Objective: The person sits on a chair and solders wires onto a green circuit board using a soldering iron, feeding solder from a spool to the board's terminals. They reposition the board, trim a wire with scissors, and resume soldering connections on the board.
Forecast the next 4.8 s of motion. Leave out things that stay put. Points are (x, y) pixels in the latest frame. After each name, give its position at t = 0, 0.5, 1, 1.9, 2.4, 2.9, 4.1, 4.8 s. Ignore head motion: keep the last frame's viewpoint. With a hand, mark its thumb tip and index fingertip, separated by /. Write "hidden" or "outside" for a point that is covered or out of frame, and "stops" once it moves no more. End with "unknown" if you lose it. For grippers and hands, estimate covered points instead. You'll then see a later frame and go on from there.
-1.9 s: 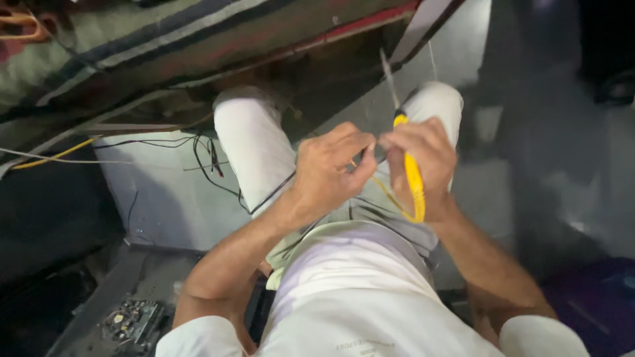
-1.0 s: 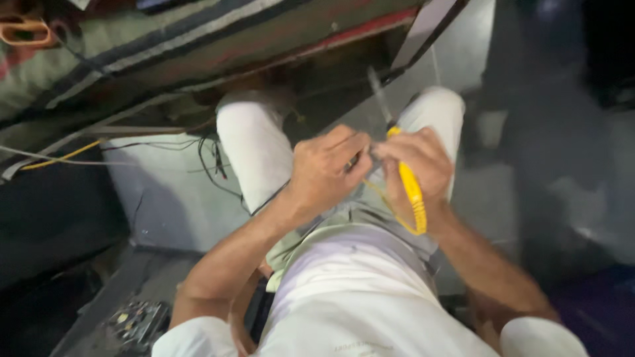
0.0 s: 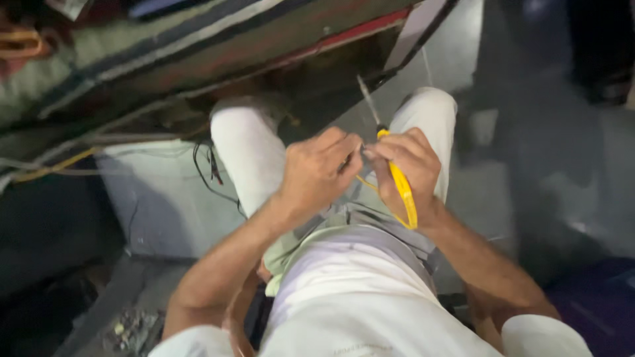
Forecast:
yellow soldering iron: (391, 157) (406, 141) (456, 107) (440, 120) (394, 129) (412, 142) outside outside
short wire with white end: (357, 152) (370, 138) (427, 101) (422, 100) (393, 92) (382, 122) outside outside
left hand: (361, 154)/(360, 146) (367, 146)/(368, 138) (423, 112)/(423, 106) (412, 104)/(415, 98) (371, 119)/(383, 86) (358, 138)/(369, 126) outside outside
right hand: (381, 148)/(375, 144) (388, 132)/(387, 128) (446, 103)/(447, 101) (434, 112)/(441, 107) (412, 138)/(407, 105) (418, 149)/(418, 139) outside outside

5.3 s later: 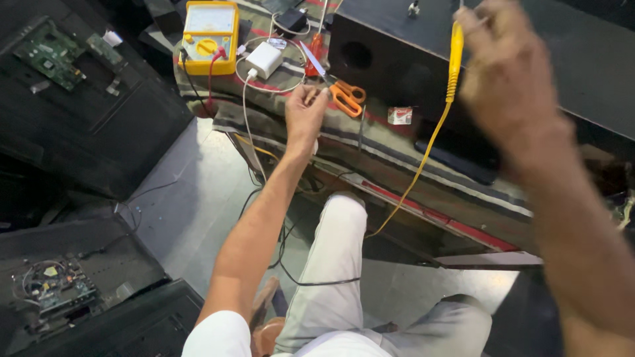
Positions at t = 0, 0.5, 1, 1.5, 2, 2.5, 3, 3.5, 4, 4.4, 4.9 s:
orange-handled scissors: (334, 85) (333, 86) (314, 98) (314, 123) (332, 145) (339, 183) (337, 188) (330, 160) (326, 136) (327, 145) (334, 142)
short wire with white end: (320, 93) (288, 106) (276, 96) (282, 108) (303, 143) (294, 122) (313, 127) (318, 126) (311, 102) (316, 111) (318, 111)
left hand: (329, 81)/(324, 89) (295, 95)/(294, 105) (290, 81)/(296, 86) (297, 99)/(306, 100) (325, 126)/(329, 121) (295, 123)/(295, 134) (312, 127)/(311, 135) (317, 126)/(313, 131) (316, 97)/(312, 104) (318, 107)/(317, 111) (318, 109)/(318, 112)
right hand: (466, 64)/(444, 28) (338, 106)/(338, 95) (314, 130)/(317, 103) (342, 144)/(328, 136) (333, 176)/(317, 157) (333, 205)/(327, 188) (332, 215)/(325, 193) (325, 183)/(321, 169) (315, 153)/(314, 143) (306, 169)/(316, 144) (313, 173)/(335, 136)

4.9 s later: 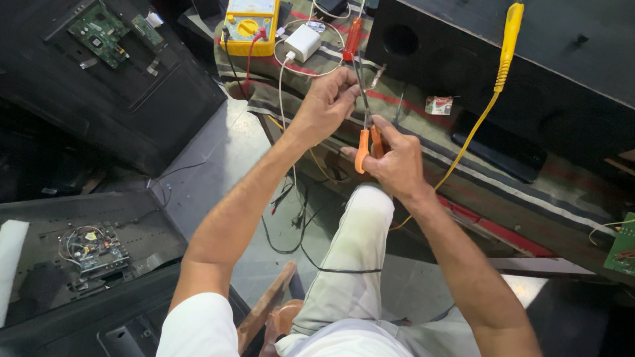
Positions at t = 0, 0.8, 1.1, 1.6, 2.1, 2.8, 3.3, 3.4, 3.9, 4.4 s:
orange-handled scissors: (368, 127) (373, 120) (371, 120) (371, 115) (367, 111) (363, 105) (362, 101) (361, 101) (358, 102) (361, 89)
short wire with white end: (359, 91) (357, 96) (354, 98) (351, 94) (348, 92) (346, 85) (345, 80) (344, 79) (339, 67) (332, 64)
left hand: (359, 89)/(359, 93) (358, 98)/(362, 92) (356, 100)/(360, 93) (356, 93)/(360, 88) (354, 91)/(356, 84) (351, 86)/(356, 81) (350, 82)/(354, 76) (348, 81)/(352, 76) (343, 70)/(345, 72) (332, 59)/(338, 62)
right hand: (349, 153)/(373, 117) (363, 152)/(379, 104) (352, 154)/(376, 115) (361, 149)/(385, 116) (353, 143)/(380, 104) (348, 134)/(378, 99) (345, 132)/(377, 98) (345, 130)/(374, 100) (337, 123)/(346, 109) (340, 102)/(352, 102)

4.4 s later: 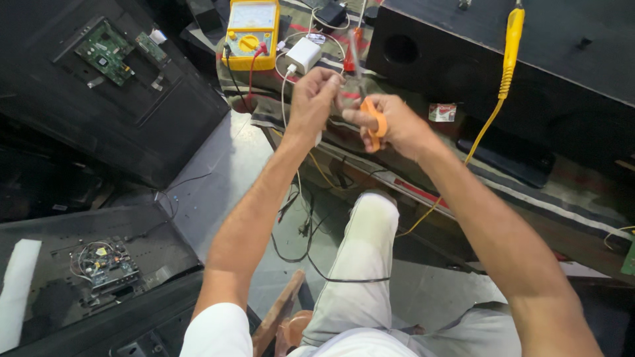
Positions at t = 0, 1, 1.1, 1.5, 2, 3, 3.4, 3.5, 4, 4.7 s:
orange-handled scissors: (365, 101) (359, 69) (359, 70) (358, 88) stops
short wire with white end: (336, 79) (346, 97) (351, 99) (365, 99) (420, 139) (479, 243) (505, 247) (509, 250) (517, 262) (505, 241)
left hand: (337, 75)/(342, 78) (348, 95)/(357, 101) (352, 95)/(361, 104) (369, 96)/(371, 102) (420, 141)/(425, 144) (479, 244)/(481, 247) (501, 249)/(506, 254) (505, 253)/(512, 258) (516, 269)/(520, 273) (498, 245)/(508, 253)
right hand: (346, 118)/(358, 117) (376, 87)/(377, 77) (381, 78)/(379, 71) (407, 76)/(398, 81) (440, 123)/(432, 136) (622, 226)/(599, 223) (537, 248)/(520, 239) (535, 248)/(518, 243) (611, 234)/(585, 240) (525, 238)/(508, 238)

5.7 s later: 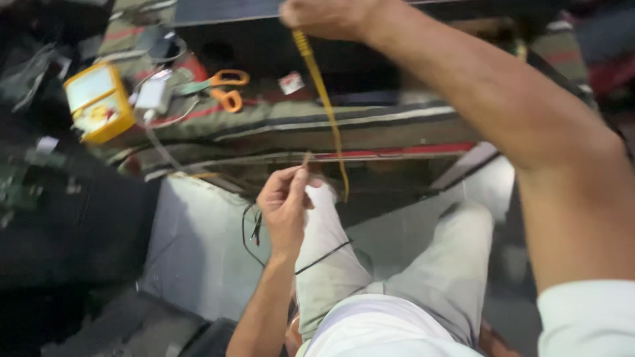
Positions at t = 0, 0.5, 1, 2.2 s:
yellow soldering iron: (296, 28) (620, 81) (601, 243) (572, 213)
short wire with white end: (304, 166) (427, 159) (523, 144) (516, 130)
left hand: (299, 173)/(304, 171) (421, 168)/(419, 167) (517, 148)/(517, 144) (514, 135)/(511, 132)
right hand: (299, 13)/(309, 12) (596, 102)/outside (617, 257)/(612, 237) (578, 217)/(578, 205)

